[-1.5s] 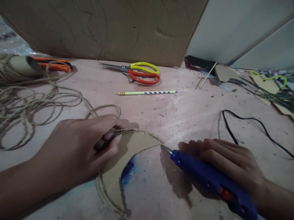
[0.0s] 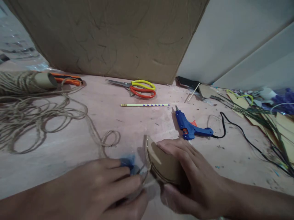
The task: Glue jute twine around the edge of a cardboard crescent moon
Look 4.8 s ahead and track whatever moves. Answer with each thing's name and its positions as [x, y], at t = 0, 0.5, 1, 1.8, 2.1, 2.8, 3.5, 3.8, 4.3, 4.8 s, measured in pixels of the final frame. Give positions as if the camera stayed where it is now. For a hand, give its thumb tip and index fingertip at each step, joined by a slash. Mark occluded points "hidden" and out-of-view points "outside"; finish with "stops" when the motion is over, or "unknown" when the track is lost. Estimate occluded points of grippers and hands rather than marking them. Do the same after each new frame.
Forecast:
cardboard crescent moon: [167, 165] [163, 172] [162, 168] [162, 168] [162, 169] [163, 173] [163, 170] stops
jute twine: [141, 182] [139, 170] [137, 160] [136, 158] [137, 159] stops
right hand: [167, 185]/[157, 150] [165, 193]/[151, 167] [160, 192]/[156, 183] [162, 190]/[157, 185] [165, 190]/[159, 186] [167, 189]/[160, 185] [167, 189]/[159, 186] [168, 189]/[158, 188] [168, 191]/[154, 188] [168, 191]/[151, 184]

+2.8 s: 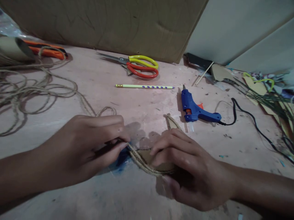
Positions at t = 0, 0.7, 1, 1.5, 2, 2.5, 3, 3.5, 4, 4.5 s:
jute twine: [130, 147] [130, 148] [130, 148] [131, 148] [131, 148] [130, 148] [131, 148] [130, 149] [133, 157] [135, 159]
left hand: [125, 139]/[121, 150] [124, 139]/[120, 149] [125, 141]/[125, 148] [127, 140]/[126, 149] [127, 138]/[125, 148] [127, 139]/[121, 151] [125, 139]/[119, 151] [127, 138]/[119, 150] [121, 151]/[135, 159] [123, 151]/[133, 159]
right hand: [164, 176]/[157, 174] [164, 176]/[155, 174] [165, 177]/[154, 176] [165, 179]/[150, 176] [165, 178]/[147, 173] [165, 178]/[143, 170] [163, 179]/[140, 166] [162, 182]/[137, 166] [164, 180]/[140, 165] [166, 177]/[138, 164]

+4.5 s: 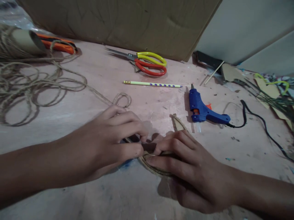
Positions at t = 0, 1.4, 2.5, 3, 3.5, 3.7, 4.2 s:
cardboard crescent moon: [167, 155] [166, 156] [158, 129] [159, 129] [160, 137] [160, 138] [161, 140]
jute twine: [140, 155] [140, 154] [142, 147] [147, 149] [149, 158] stops
left hand: [129, 147]/[139, 156] [133, 159]/[138, 164] [134, 144]/[143, 142] [142, 142]/[147, 153] [143, 149]/[147, 164] [146, 147]/[146, 163] [141, 150]/[147, 163]
right hand: [171, 175]/[144, 160] [169, 176]/[148, 166] [175, 151]/[161, 145] [166, 146]/[157, 149] [163, 160]/[156, 160] [161, 157]/[156, 161] [167, 160]/[162, 165]

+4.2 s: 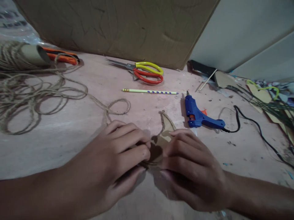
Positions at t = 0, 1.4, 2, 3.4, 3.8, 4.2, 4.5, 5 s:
cardboard crescent moon: [158, 146] [158, 147] [158, 147] hidden [146, 146] [141, 146] [139, 136] [142, 146]
jute twine: [147, 164] [147, 164] [146, 161] hidden [131, 115] [119, 111] [105, 111] [121, 111]
left hand: [139, 156]/[145, 169] [133, 163]/[147, 174] [129, 167]/[142, 179] unknown
right hand: [165, 166]/[160, 171] [174, 166]/[163, 171] [172, 169]/[162, 173] [177, 153]/[175, 160] [165, 163]/[154, 165] [170, 172]/[156, 169] [167, 157]/[150, 146] [167, 160]/[152, 153]

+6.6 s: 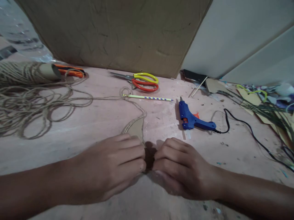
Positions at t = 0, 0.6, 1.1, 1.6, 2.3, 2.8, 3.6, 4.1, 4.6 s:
cardboard crescent moon: [140, 145] [138, 160] [134, 135] [134, 157] [139, 164] [139, 166] [137, 171] [136, 168] [135, 162]
jute twine: [132, 122] [143, 114] [137, 116] [137, 117] [143, 116] [140, 116] [135, 115] [134, 115] [129, 113]
left hand: [143, 168]/[142, 179] [133, 160]/[151, 141] [139, 144]/[147, 134] [132, 157]/[152, 147] [126, 151]/[147, 140] [129, 155]/[141, 145] [130, 162]/[140, 151] [131, 160]/[136, 152] [131, 153]/[137, 148]
right hand: [160, 170]/[152, 173] [157, 178]/[156, 178] [168, 161]/[181, 126] [173, 169]/[167, 171] [178, 182]/[172, 180] [174, 165]/[181, 180] [173, 170]/[174, 181] [167, 168]/[171, 178] [170, 167]/[174, 176]

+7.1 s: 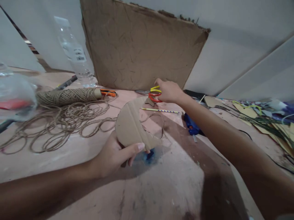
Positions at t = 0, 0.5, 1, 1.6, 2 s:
cardboard crescent moon: [128, 126] [122, 119] [119, 122] [124, 122] [126, 124]
scissors with red and yellow handles: [152, 93] [207, 138] [205, 151] [195, 152] [197, 154]
left hand: [149, 146]/[145, 142] [147, 135]/[134, 154] [147, 140]/[138, 158] [149, 142]/[148, 147] [148, 144]/[149, 147]
right hand: [153, 98]/[154, 88] [199, 165]/[185, 126] [209, 173]/[180, 133] [184, 165]/[169, 136] [192, 178]/[167, 136]

